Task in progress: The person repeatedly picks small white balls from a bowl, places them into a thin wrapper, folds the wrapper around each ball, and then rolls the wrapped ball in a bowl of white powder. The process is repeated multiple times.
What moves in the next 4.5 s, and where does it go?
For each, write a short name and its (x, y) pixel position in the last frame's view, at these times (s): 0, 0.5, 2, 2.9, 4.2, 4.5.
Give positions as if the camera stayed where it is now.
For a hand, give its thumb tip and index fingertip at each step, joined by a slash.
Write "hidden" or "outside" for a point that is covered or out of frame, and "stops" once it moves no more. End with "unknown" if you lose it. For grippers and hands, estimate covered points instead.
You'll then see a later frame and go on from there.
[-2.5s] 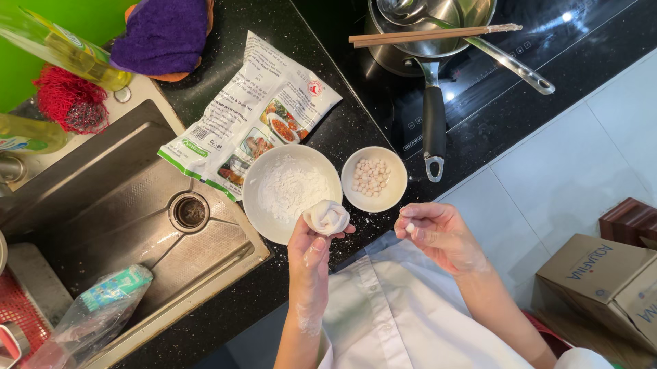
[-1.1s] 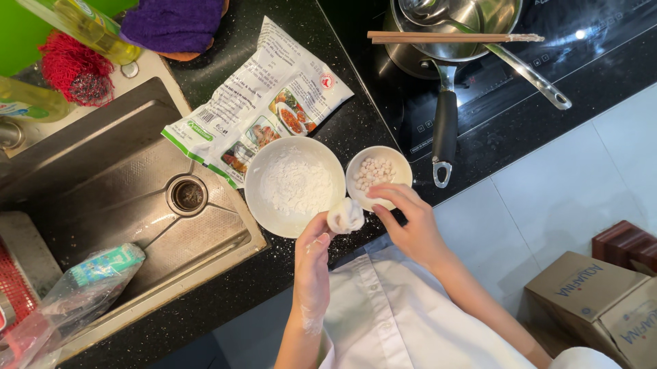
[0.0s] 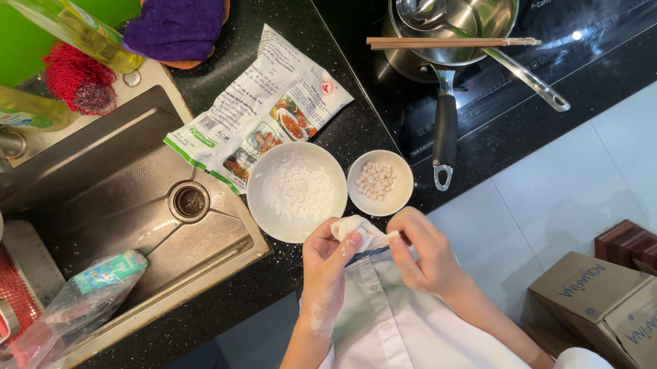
white dough lump: (356, 233) (338, 225) (327, 226) (330, 213) (373, 249) (372, 246)
left hand: (357, 234)/(357, 228) (338, 225)/(342, 219) (339, 232)/(331, 220) (329, 252)/(330, 205) (360, 245)/(368, 237) (376, 270)/(364, 236)
right hand: (396, 235)/(394, 235) (396, 222)/(386, 219) (399, 223)/(400, 219) (395, 194)/(394, 187) (386, 255)/(379, 238) (401, 255)/(390, 249)

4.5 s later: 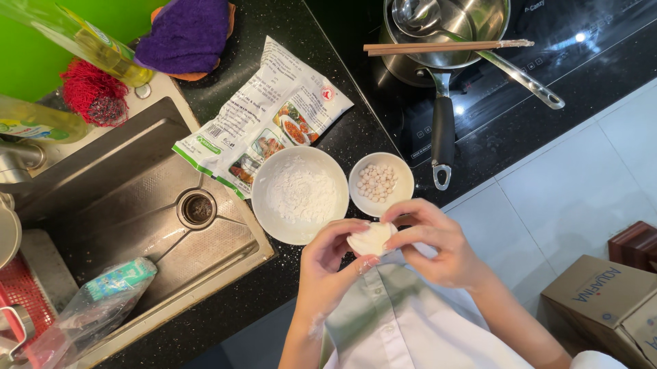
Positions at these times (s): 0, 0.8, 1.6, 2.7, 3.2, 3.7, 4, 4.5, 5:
white dough lump: (372, 239) (377, 245) (365, 222) (362, 241) (370, 227) (371, 218) (372, 234) (354, 216) (350, 214)
left hand: (375, 262)/(364, 230) (348, 264)/(343, 249) (304, 224)/(365, 214) (309, 223)/(351, 238) (391, 271)/(373, 255) (338, 268)/(390, 235) (320, 270)/(381, 247) (320, 276)/(377, 232) (339, 280)/(374, 228)
right hand: (400, 248)/(388, 241) (414, 240)/(407, 231) (384, 251)/(385, 236) (396, 255)/(394, 240) (386, 229)/(386, 211) (394, 247)/(398, 240) (406, 230)/(396, 235) (397, 237)/(388, 226) (403, 220)/(401, 220)

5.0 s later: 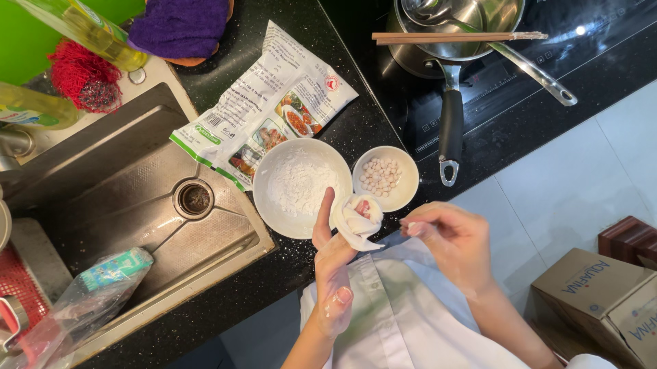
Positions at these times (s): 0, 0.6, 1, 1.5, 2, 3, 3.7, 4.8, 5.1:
white dough lump: (359, 219) (367, 212) (366, 203) (366, 221) (370, 233) (374, 220) (385, 208) (359, 236) (345, 254)
left hand: (350, 289)/(383, 232) (375, 281)/(383, 223) (403, 265)/(373, 207) (389, 244)/(381, 224) (385, 250)/(380, 243) (386, 235)/(381, 224) (337, 241)/(385, 214) (374, 256)/(365, 240) (358, 270)/(350, 261)
right hand: (411, 223)/(409, 223) (390, 184)/(393, 161) (393, 227)/(395, 217) (395, 243)/(398, 235) (400, 256)/(404, 244) (425, 221)/(420, 220) (435, 194)/(426, 189) (377, 251)/(382, 238) (370, 266)/(378, 252)

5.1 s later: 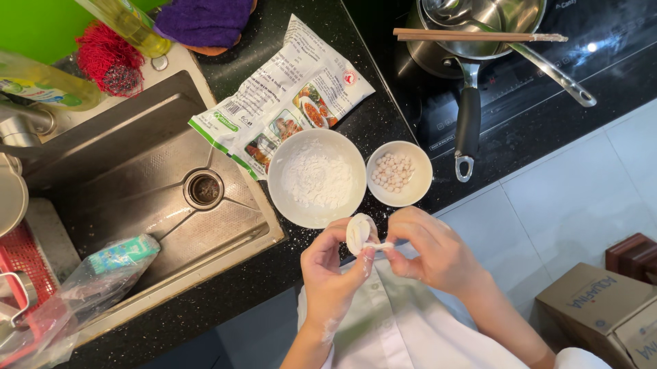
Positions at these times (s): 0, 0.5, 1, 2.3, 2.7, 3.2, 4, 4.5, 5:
white dough lump: (361, 235) (337, 261) (320, 278) (370, 202) (365, 231) (356, 278) (346, 299) (347, 307) (354, 269)
left hand: (373, 252)/(366, 242) (347, 280)/(341, 268) (327, 299)/(323, 289) (347, 232)/(367, 198) (351, 255)/(364, 230) (339, 306)/(354, 280) (331, 344)/(345, 305) (328, 349)/(344, 309) (342, 301)/(353, 267)
right hand: (386, 248)/(396, 233) (366, 270)/(361, 261) (362, 286)/(367, 279) (411, 182)/(399, 168) (385, 242)/(388, 231) (367, 288)/(382, 284) (376, 308)/(383, 302) (375, 307)/(370, 304) (421, 256)/(421, 253)

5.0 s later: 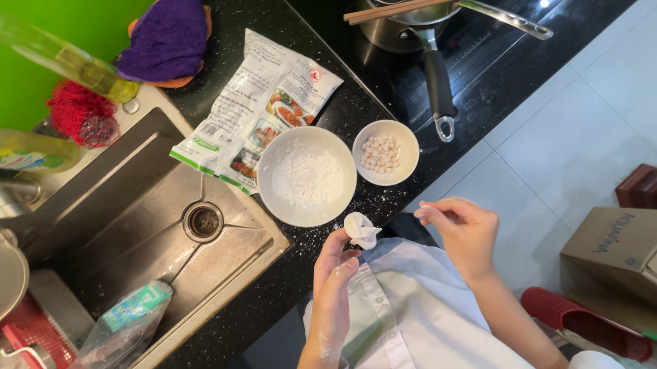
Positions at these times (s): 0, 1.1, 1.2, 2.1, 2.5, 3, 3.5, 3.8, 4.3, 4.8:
white dough lump: (360, 230) (365, 176) (366, 188) (380, 236) (376, 244) (390, 229) (374, 262) (379, 224) (368, 273) (391, 228)
left hand: (355, 262)/(360, 230) (356, 193)/(362, 174) (349, 193)/(363, 185) (378, 251)/(360, 226) (360, 253)/(357, 243) (386, 302)/(396, 256) (323, 270)/(367, 262) (387, 256)/(379, 232) (309, 272)/(369, 269) (408, 272)/(396, 230)
right hand: (425, 209)/(424, 206) (403, 157)/(390, 142) (397, 157)/(386, 143) (394, 251)/(384, 218) (397, 251)/(395, 230) (390, 207)/(386, 191) (396, 251)/(391, 236) (399, 237)/(404, 225) (399, 261)/(390, 254) (409, 245)/(416, 239)

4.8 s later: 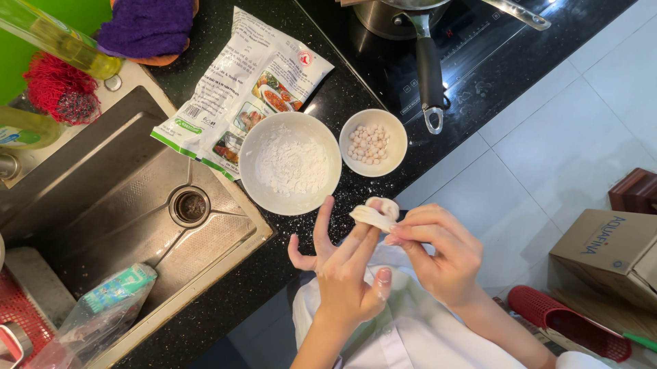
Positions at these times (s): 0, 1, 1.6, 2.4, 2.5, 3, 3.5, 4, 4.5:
white dough lump: (376, 214) (352, 209) (347, 206) (344, 170) (343, 167) (342, 169) (348, 212) (345, 252) (341, 250)
small white dough ball: hidden (393, 222) (405, 183) (388, 151) (386, 147) (368, 142) hidden hidden hidden
left hand: (391, 259)/(382, 216) (356, 244)/(349, 212) (360, 215)/(352, 208) (354, 175)/(348, 171) (351, 172)/(346, 168) (297, 177)/(341, 172) (351, 223)/(349, 212) (354, 261)/(352, 259) (349, 256)/(347, 255)
right hand: (394, 232)/(400, 226) (392, 226)/(393, 208) (409, 183)/(412, 177) (390, 152)/(394, 145) (388, 147)/(392, 141) (375, 143)/(373, 136) (367, 228)/(362, 198) (361, 244)/(369, 246) (374, 250)/(364, 243)

